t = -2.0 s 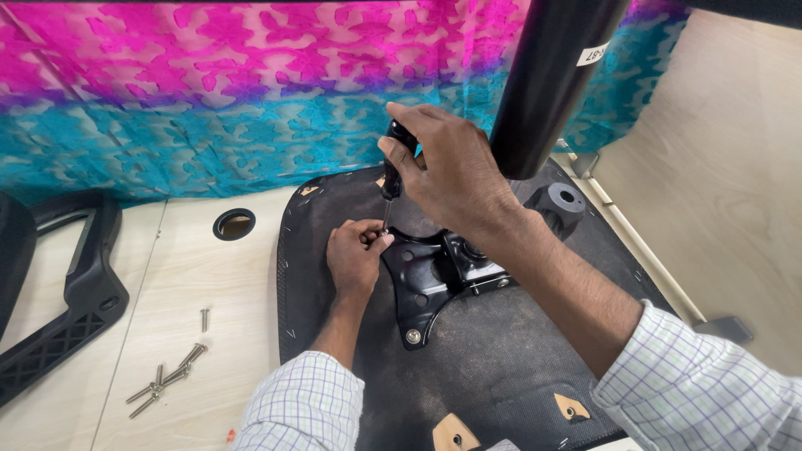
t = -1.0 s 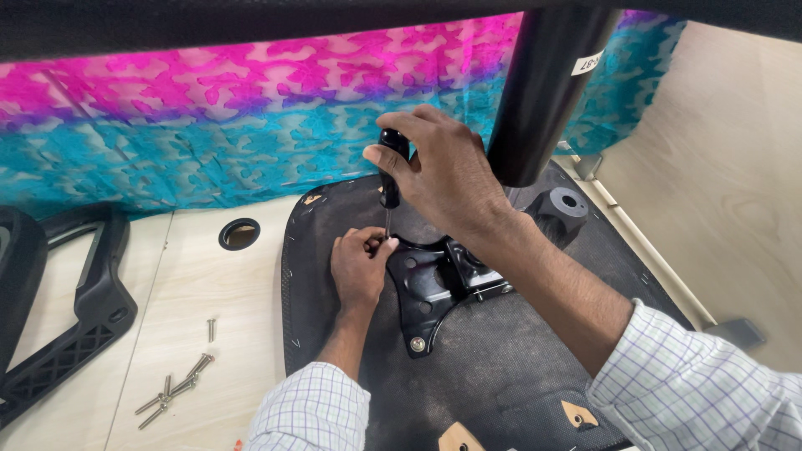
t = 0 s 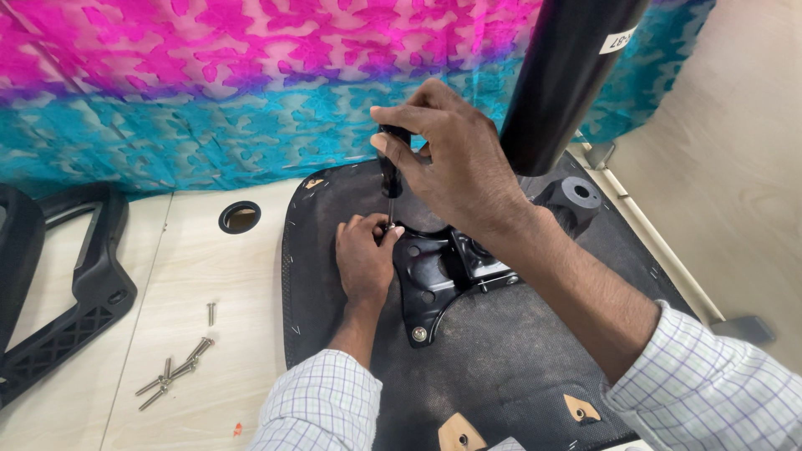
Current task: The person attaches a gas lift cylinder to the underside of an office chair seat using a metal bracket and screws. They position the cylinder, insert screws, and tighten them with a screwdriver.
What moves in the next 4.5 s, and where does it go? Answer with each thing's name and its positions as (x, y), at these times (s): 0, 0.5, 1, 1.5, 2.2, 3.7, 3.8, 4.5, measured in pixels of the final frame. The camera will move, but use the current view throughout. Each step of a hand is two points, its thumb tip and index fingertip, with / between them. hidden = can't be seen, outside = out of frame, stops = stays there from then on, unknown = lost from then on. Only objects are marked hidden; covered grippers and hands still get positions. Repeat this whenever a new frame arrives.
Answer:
right hand: (380, 148)/(380, 124) (376, 147)/(378, 125) (395, 143)/(377, 124) (376, 155)/(389, 116) (395, 137)/(383, 111) (373, 149)/(387, 122) (382, 142)/(381, 112) (377, 149)/(374, 124)

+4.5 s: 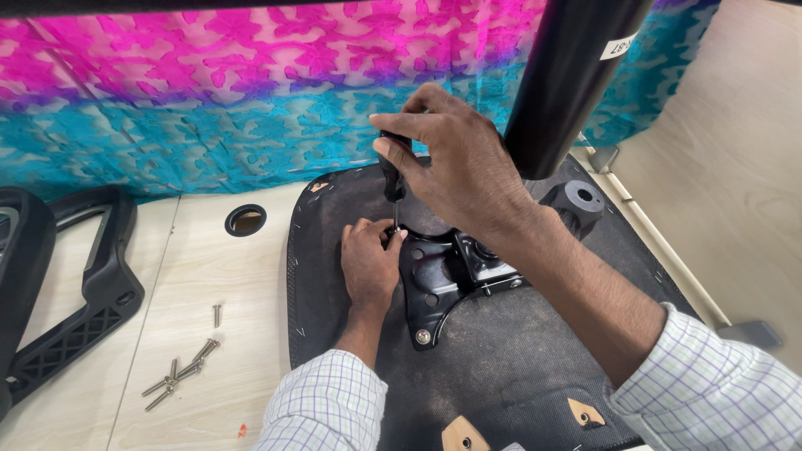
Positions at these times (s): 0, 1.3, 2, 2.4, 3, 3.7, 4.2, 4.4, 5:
right hand: (383, 153)/(381, 128) (407, 131)/(389, 108) (386, 152)/(389, 127) (389, 155)/(390, 132) (396, 137)/(385, 116) (401, 146)/(392, 119) (384, 158)/(393, 118) (400, 157)/(395, 125) (395, 139)/(385, 123)

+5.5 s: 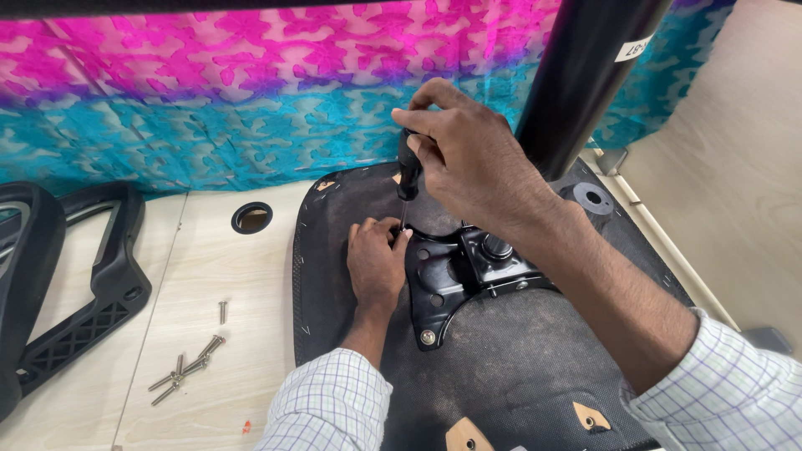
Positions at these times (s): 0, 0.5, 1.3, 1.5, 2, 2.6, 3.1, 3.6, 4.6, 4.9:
right hand: (407, 136)/(390, 121) (409, 135)/(400, 112) (395, 143)/(400, 119) (409, 144)/(404, 108) (416, 136)/(405, 118) (399, 149)/(403, 130) (397, 146)/(401, 125) (402, 142)/(401, 119) (411, 145)/(404, 115) (408, 131)/(395, 112)

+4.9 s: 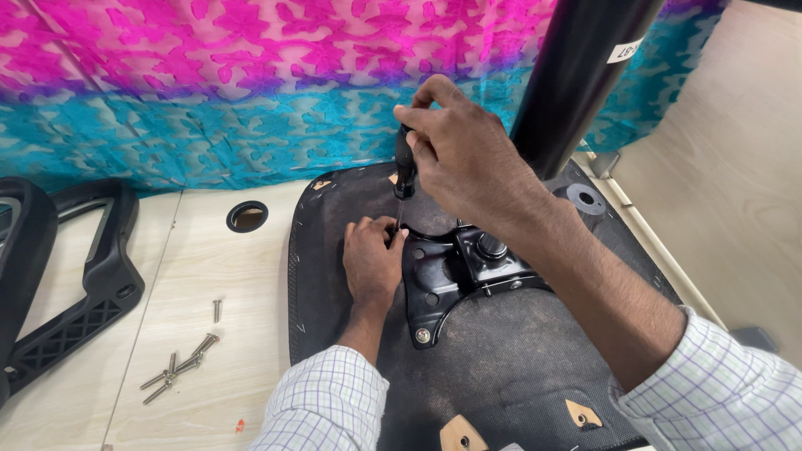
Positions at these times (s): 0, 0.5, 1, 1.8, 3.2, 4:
left hand: (406, 232)/(396, 228) (406, 233)/(396, 229) (407, 234)/(396, 228) (415, 260)/(391, 228) (416, 263)/(403, 232) (423, 272)/(401, 235)
right hand: (405, 131)/(392, 112) (403, 135)/(395, 115) (407, 146)/(401, 124) (405, 135)/(390, 108) (408, 149)/(394, 114) (414, 137)/(402, 114)

